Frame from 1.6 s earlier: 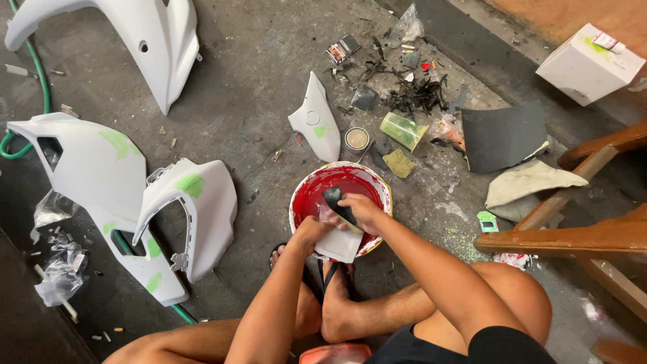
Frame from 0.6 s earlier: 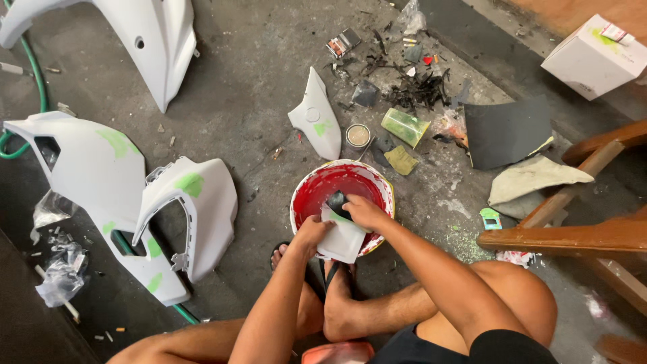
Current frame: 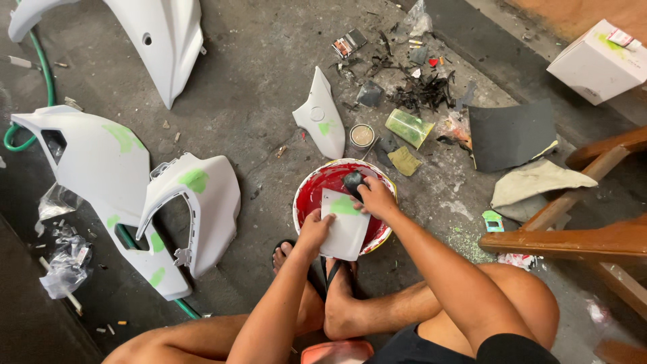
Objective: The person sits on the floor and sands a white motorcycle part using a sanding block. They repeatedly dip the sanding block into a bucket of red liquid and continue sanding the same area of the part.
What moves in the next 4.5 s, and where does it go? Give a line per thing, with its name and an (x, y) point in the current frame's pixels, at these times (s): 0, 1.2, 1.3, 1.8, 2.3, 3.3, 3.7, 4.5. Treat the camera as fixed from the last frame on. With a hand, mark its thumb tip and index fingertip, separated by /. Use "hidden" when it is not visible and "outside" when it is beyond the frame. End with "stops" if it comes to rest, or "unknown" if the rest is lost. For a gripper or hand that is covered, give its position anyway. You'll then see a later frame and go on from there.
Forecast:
small white motorcycle panel with green putty patch: (343, 224) (311, 244) (312, 241) (316, 236) (311, 228) (322, 222) (320, 223) (319, 228)
small yellow and black sanding block: (354, 184) (351, 207) (351, 205) (343, 191) (331, 211) (342, 201) (339, 204) (334, 207)
left hand: (333, 218)/(330, 217) (294, 241)/(297, 241) (295, 240)/(298, 241) (310, 243)/(305, 246) (310, 248)/(309, 240) (322, 243)/(320, 235) (322, 239)/(318, 238) (292, 231)/(285, 245)
right hand: (356, 188)/(356, 185) (351, 203)/(356, 202) (351, 205)/(355, 203) (346, 198)/(344, 194) (332, 218)/(329, 206) (339, 211)/(336, 192) (334, 214)/(333, 196) (332, 218)/(328, 200)

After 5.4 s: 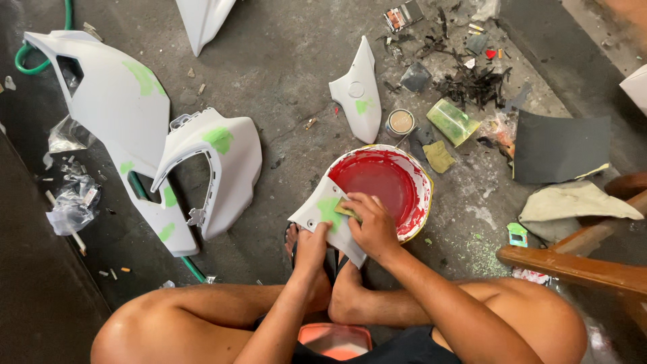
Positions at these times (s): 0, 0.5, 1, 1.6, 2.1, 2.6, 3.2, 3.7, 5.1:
small yellow and black sanding block: (347, 209) (345, 209) (342, 207) (330, 219) (349, 200) (341, 203) (330, 218) (331, 214) (326, 214)
left hand: (328, 222)/(320, 230) (318, 208)/(307, 200) (317, 206)/(303, 219) (300, 202)/(304, 193) stops
right hand: (353, 217)/(344, 207) (344, 219)/(337, 203) (346, 214)/(340, 206) (330, 230)/(321, 217) (342, 217)/(334, 209) (336, 217)/(331, 210) (330, 228)/(323, 220) (330, 228)/(326, 220) (331, 220)/(326, 214)

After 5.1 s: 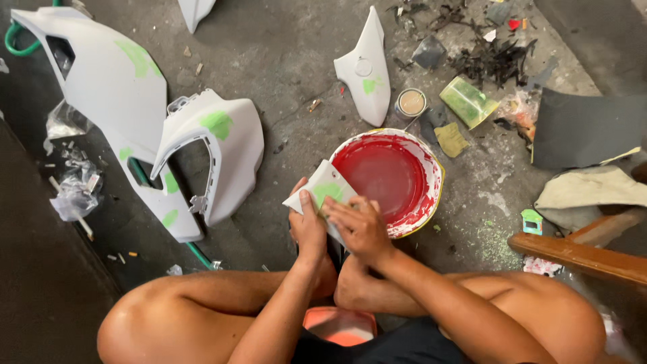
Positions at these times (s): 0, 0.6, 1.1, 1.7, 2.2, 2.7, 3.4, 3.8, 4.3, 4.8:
small yellow and black sanding block: (331, 207) (343, 190) (342, 192) (337, 200) (339, 199) (338, 196) (341, 194) (330, 207) (330, 212) (333, 213)

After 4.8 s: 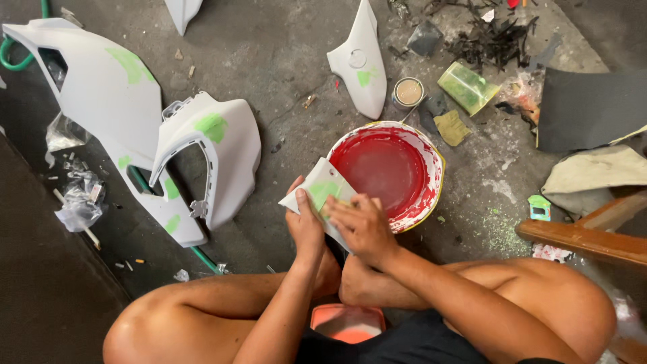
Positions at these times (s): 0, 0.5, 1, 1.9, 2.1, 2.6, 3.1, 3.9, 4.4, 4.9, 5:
small yellow and black sanding block: (330, 207) (336, 204) (341, 198) (328, 205) (331, 199) (332, 195) (331, 192) (330, 199) (336, 192) (341, 187) (332, 207)

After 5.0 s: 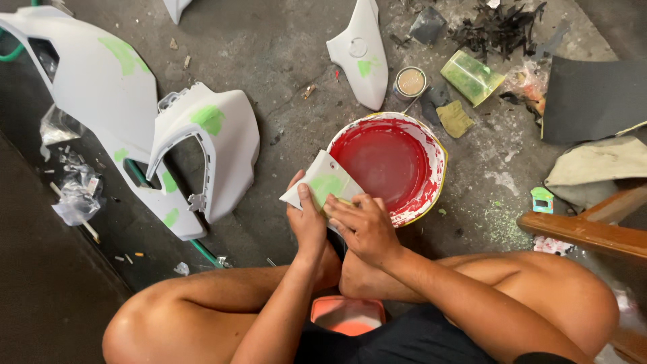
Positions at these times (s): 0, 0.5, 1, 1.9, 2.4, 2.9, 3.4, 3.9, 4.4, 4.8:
small yellow and black sanding block: (332, 205) (334, 202) (340, 184) (337, 196) (343, 177) (340, 190) (329, 201) (328, 200) (336, 182) (330, 202)
right hand: (336, 211)/(330, 204) (336, 211)/(329, 203) (341, 203)/(337, 198) (338, 206)/(333, 197) (344, 199)/(338, 192) (341, 201)/(334, 193) (334, 203)/(326, 196) (333, 201)/(327, 193) (334, 199)/(328, 192) (333, 205)/(326, 197)

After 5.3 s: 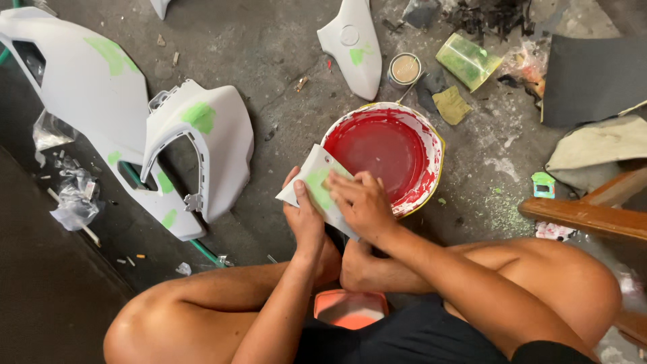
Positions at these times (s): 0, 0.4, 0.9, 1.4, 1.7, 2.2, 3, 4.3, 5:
small white motorcycle panel with green putty patch: (321, 189) (323, 184) (322, 182) (321, 187) (320, 184) (322, 188) (325, 185) (368, 183) (368, 185)
small yellow and black sanding block: (332, 182) (331, 197) (329, 199) (333, 190) (331, 195) (336, 183) (347, 182) (383, 152) (379, 162)
left hand: (298, 181)/(298, 169) (298, 179)/(299, 167) (298, 179)/(297, 167) (296, 179)/(297, 166) (294, 178)/(296, 165) (294, 182)/(297, 169) (295, 179)/(296, 167) (363, 161)/(354, 161) (367, 167)/(356, 155)
right hand: (331, 195)/(325, 188) (335, 201)/(328, 195) (335, 203)/(328, 196) (335, 200)/(326, 191) (336, 203)/(329, 194) (337, 200)/(330, 191) (349, 193)/(341, 184) (379, 144)/(385, 147) (371, 154)/(371, 154)

